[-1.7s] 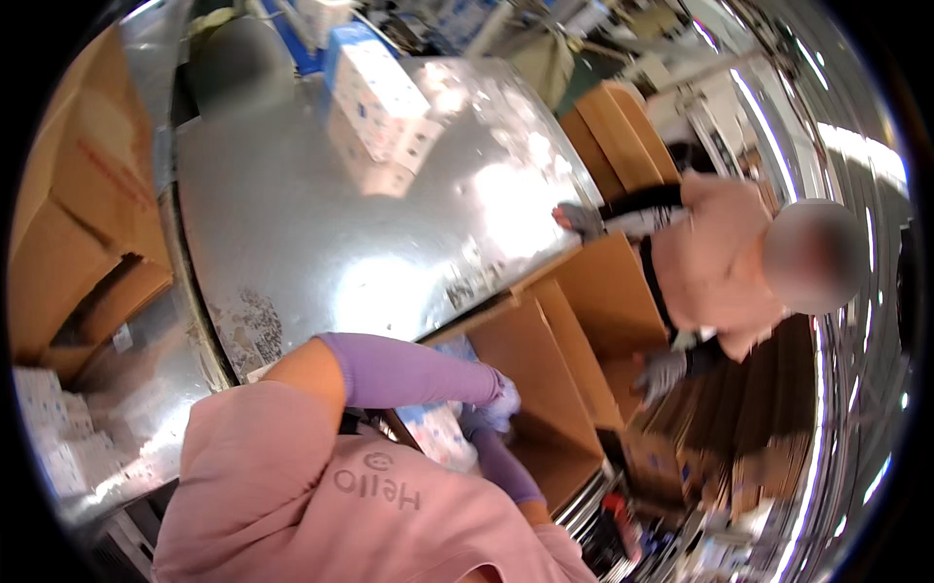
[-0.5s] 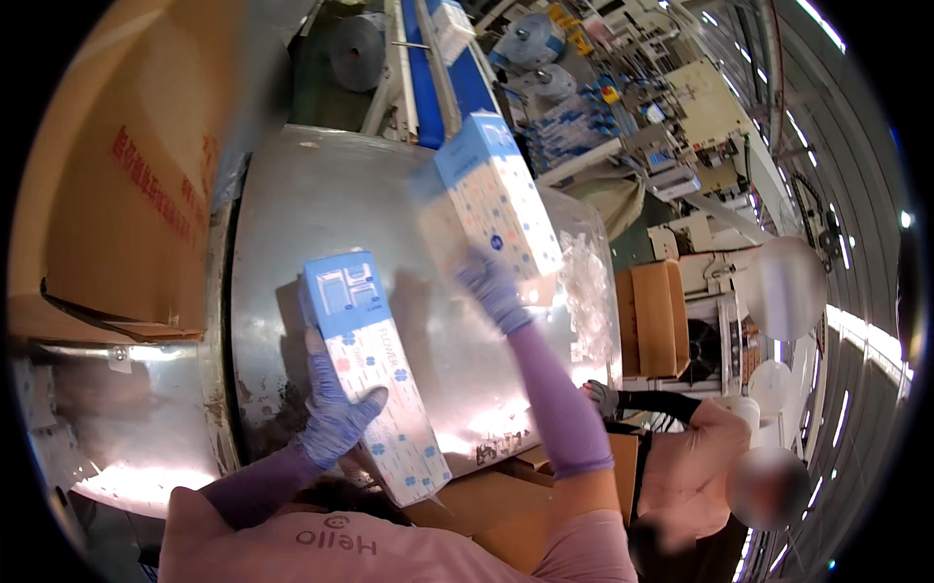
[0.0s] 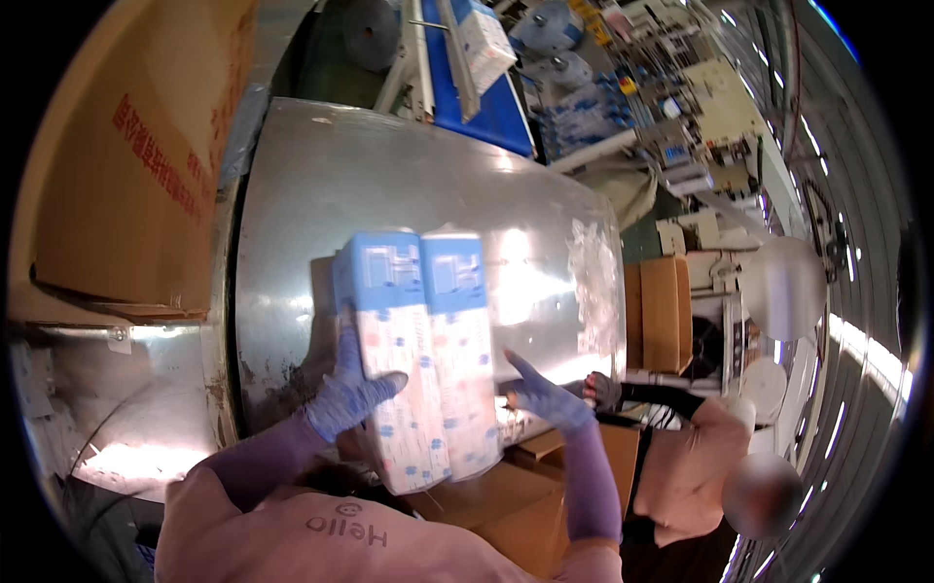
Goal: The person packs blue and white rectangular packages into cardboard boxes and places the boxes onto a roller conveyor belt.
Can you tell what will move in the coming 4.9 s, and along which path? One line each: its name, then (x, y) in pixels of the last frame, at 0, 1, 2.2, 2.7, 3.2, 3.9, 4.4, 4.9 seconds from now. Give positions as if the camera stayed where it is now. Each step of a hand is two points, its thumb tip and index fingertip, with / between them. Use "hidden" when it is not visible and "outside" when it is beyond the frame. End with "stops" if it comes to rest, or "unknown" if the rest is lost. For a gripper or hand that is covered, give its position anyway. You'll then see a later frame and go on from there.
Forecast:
brown cardboard box: (489, 517) (489, 517) (489, 517) (489, 517) (489, 517) (446, 538) (443, 541) (427, 538)
blue and white tissue package: (391, 357) (494, 536) (462, 544) (462, 544) (462, 544) (462, 544) (462, 544) hidden
blue and white tissue package: (463, 350) outside (501, 537) (501, 561) (501, 561) (501, 561) (501, 561) hidden
left hand: (401, 378)/(349, 308) outside/(463, 578) (130, 286)/(127, 281) (465, 543)/(500, 514) (440, 574)/(447, 563) (415, 558)/(447, 536) (434, 541)/(480, 516) (452, 506)/(460, 480)
right hand: (512, 403)/(502, 360) outside/(550, 580) (472, 513)/(495, 496) (427, 579)/(459, 563) outside/(420, 576) outside/(473, 580) (526, 578)/(540, 572) outside

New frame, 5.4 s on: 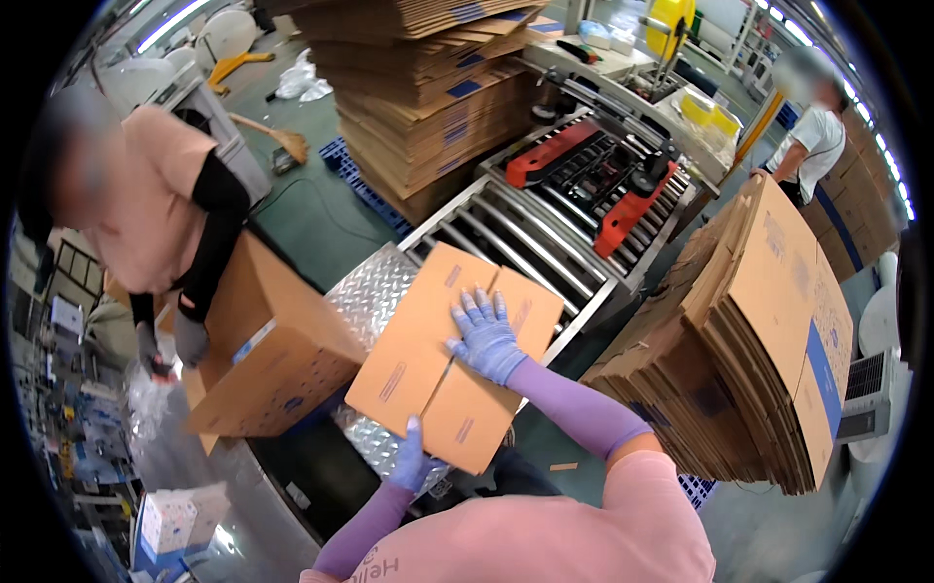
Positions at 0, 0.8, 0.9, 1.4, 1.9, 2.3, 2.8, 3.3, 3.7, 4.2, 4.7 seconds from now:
brown cardboard box: (455, 357) (560, 184) (571, 169) (620, 172) (620, 172) (620, 172) hidden hidden hidden hidden hidden
brown cardboard box: (788, 321) (788, 321) (788, 321) (795, 329) (804, 355) (684, 355) (354, 471) (367, 461) (363, 455) (366, 433) (391, 442)
left hand: (412, 417)/(424, 407) (535, 234)/(531, 256) (541, 335)/(536, 345) (386, 466)/(386, 466) (399, 461)/(400, 451) (446, 482)/(437, 441) (280, 573)/(264, 530) (274, 525)/(271, 509) (273, 494)/(225, 456) (357, 574)/(348, 518) (336, 478)/(283, 458)
right hand: (448, 340)/(456, 302) (540, 172)/(545, 157) (529, 187)/(531, 175) (702, 304)/(719, 279) (747, 413)/(759, 383) outside (427, 291)/(452, 252) (482, 314)/(488, 248) (450, 446)/(405, 370) (415, 418)/(397, 386) (396, 426)/(384, 365)

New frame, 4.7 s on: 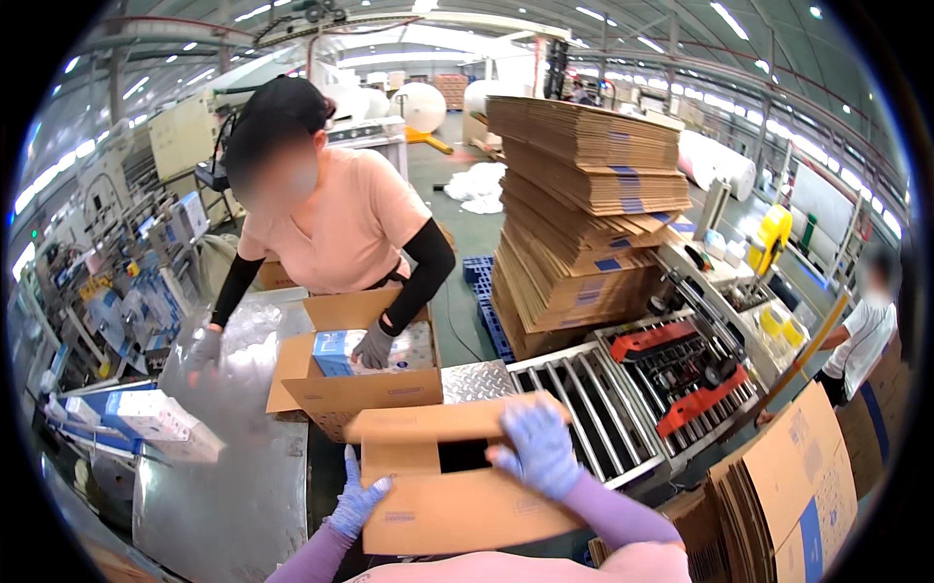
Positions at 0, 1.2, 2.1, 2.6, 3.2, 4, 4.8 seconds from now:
brown cardboard box: (460, 478) (449, 464) (392, 489) (390, 491) (403, 489) (395, 483) (387, 480)
left hand: (392, 484)/(350, 448) (342, 478)/(357, 472) outside outside outside/(358, 569) unknown
right hand: (490, 456)/(506, 413) (426, 449)/(436, 456) (373, 429)/(365, 402) (375, 433)/(368, 405) (379, 433)/(372, 407) (374, 428)/(368, 402) (365, 417)/(367, 409)

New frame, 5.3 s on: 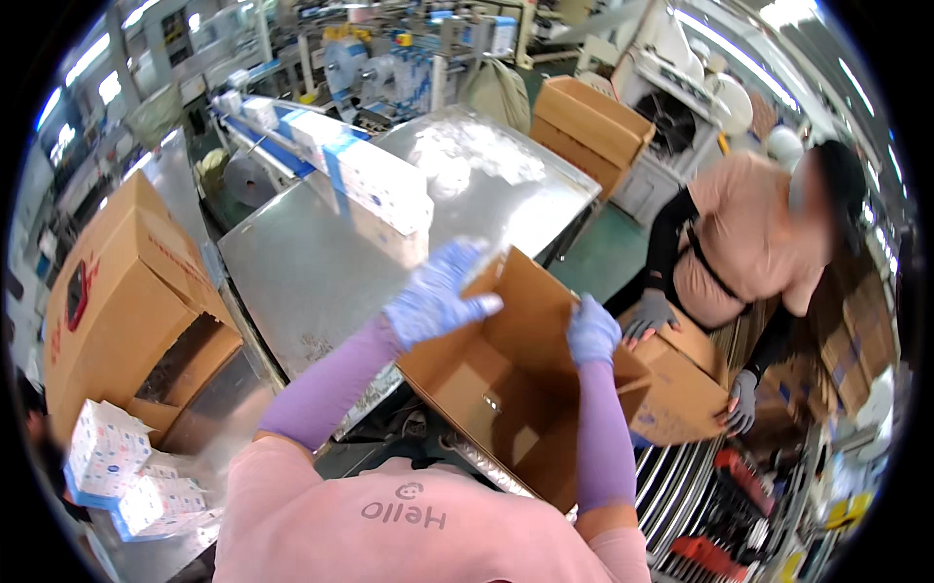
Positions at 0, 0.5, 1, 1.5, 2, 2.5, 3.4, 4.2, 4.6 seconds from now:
brown cardboard box: (518, 372) (535, 356) (534, 371) stops
blue and white tissue package: (379, 182) (337, 171) (438, 219) (469, 219) (483, 219) (622, 158) (490, 400) hidden hidden
blue and white tissue package: (314, 136) (314, 136) (314, 136) (367, 154) (392, 187) (520, 334) hidden hidden hidden
blue and white tissue package: (263, 111) (263, 111) (263, 111) (263, 111) (263, 111) (263, 111) (351, 169) (360, 249) (349, 244)
blue and white tissue package: hidden (274, 112) (274, 112) (274, 112) (274, 112) (274, 112) (274, 112) (312, 166) (331, 167)
left hand: (490, 300)/(483, 248) (473, 328)/(490, 314) (454, 318)/(468, 283) (400, 178)/(400, 154) (398, 187)/(393, 182) (510, 394)/(548, 366) (368, 209)/(375, 187) (456, 224)/(465, 198) (451, 230)/(459, 206)
right hand: (575, 305)/(582, 308) (445, 203)/(460, 174) (544, 263)/(532, 211) (525, 283)/(522, 221) (522, 259)/(536, 210) (704, 194)/(709, 162) (481, 428)/(489, 396) (410, 154)/(415, 134) (416, 181)/(422, 147)

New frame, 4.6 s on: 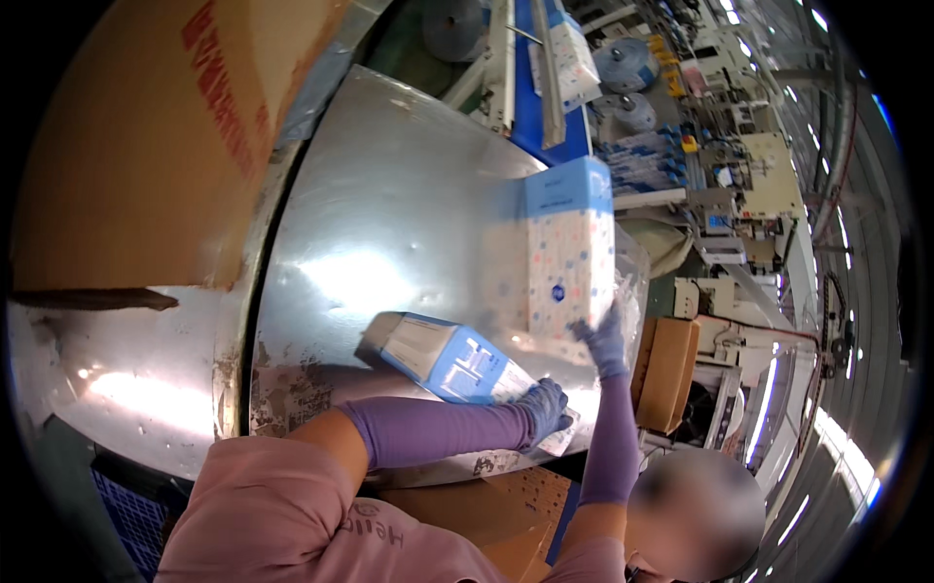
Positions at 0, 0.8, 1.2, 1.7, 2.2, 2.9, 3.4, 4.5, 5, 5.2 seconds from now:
blue and white tissue package: (482, 379) (609, 511) outside (365, 538) (412, 555) (412, 555) (412, 555) hidden hidden hidden
blue and white tissue package: (572, 251) (633, 556) outside (412, 489) (386, 459) (383, 518) (383, 518) (383, 518) hidden hidden
blue and white tissue package: (569, 61) (569, 61) (569, 61) (569, 61) (569, 61) (478, 424) (494, 433) outside (457, 543) (462, 544)
blue and white tissue package: hidden (617, 80) (617, 80) (617, 80) (617, 80) (617, 80) (571, 288) outside (427, 542) (430, 549)
left hand: (539, 429)/(566, 413) (579, 500)/(658, 474) outside (392, 535)/(409, 531) (567, 412)/(573, 380) (527, 403)/(519, 394) (559, 325)/(558, 325) outside (318, 427)/(316, 387) (153, 231)/(145, 208)
right hand: (572, 324)/(609, 296) outside outside (407, 527)/(439, 505) (387, 494)/(429, 480) (483, 424)/(509, 403) (515, 421)/(562, 425) outside (472, 516)/(474, 511) (478, 516)/(479, 511)

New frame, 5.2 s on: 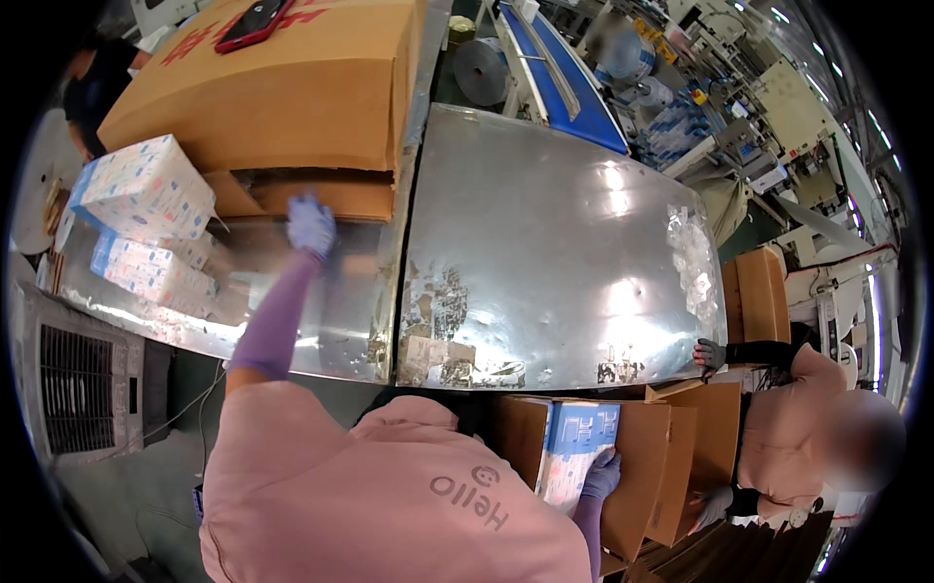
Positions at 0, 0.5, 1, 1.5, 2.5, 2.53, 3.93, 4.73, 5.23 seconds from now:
brown cardboard box: (584, 474) (584, 474) (584, 474) (583, 487) (583, 546) (582, 545) outside outside outside
blue and white tissue package: (598, 452) (607, 485) (607, 485) (607, 485) (607, 485) (607, 485) hidden hidden hidden
left hand: (322, 206)/(313, 193) (363, 225)/(353, 228) (542, 536)/(539, 531) (519, 519)/(528, 515) (542, 483)/(592, 459) (541, 482)/(591, 453) outside (491, 491)/(491, 480) (497, 475)/(497, 469)
right hand: (611, 446)/(613, 452) (552, 531)/(559, 540) (490, 520)/(506, 502) (567, 545)/(582, 546) (646, 546)/(651, 544) (634, 552)/(644, 553) outside outside outside

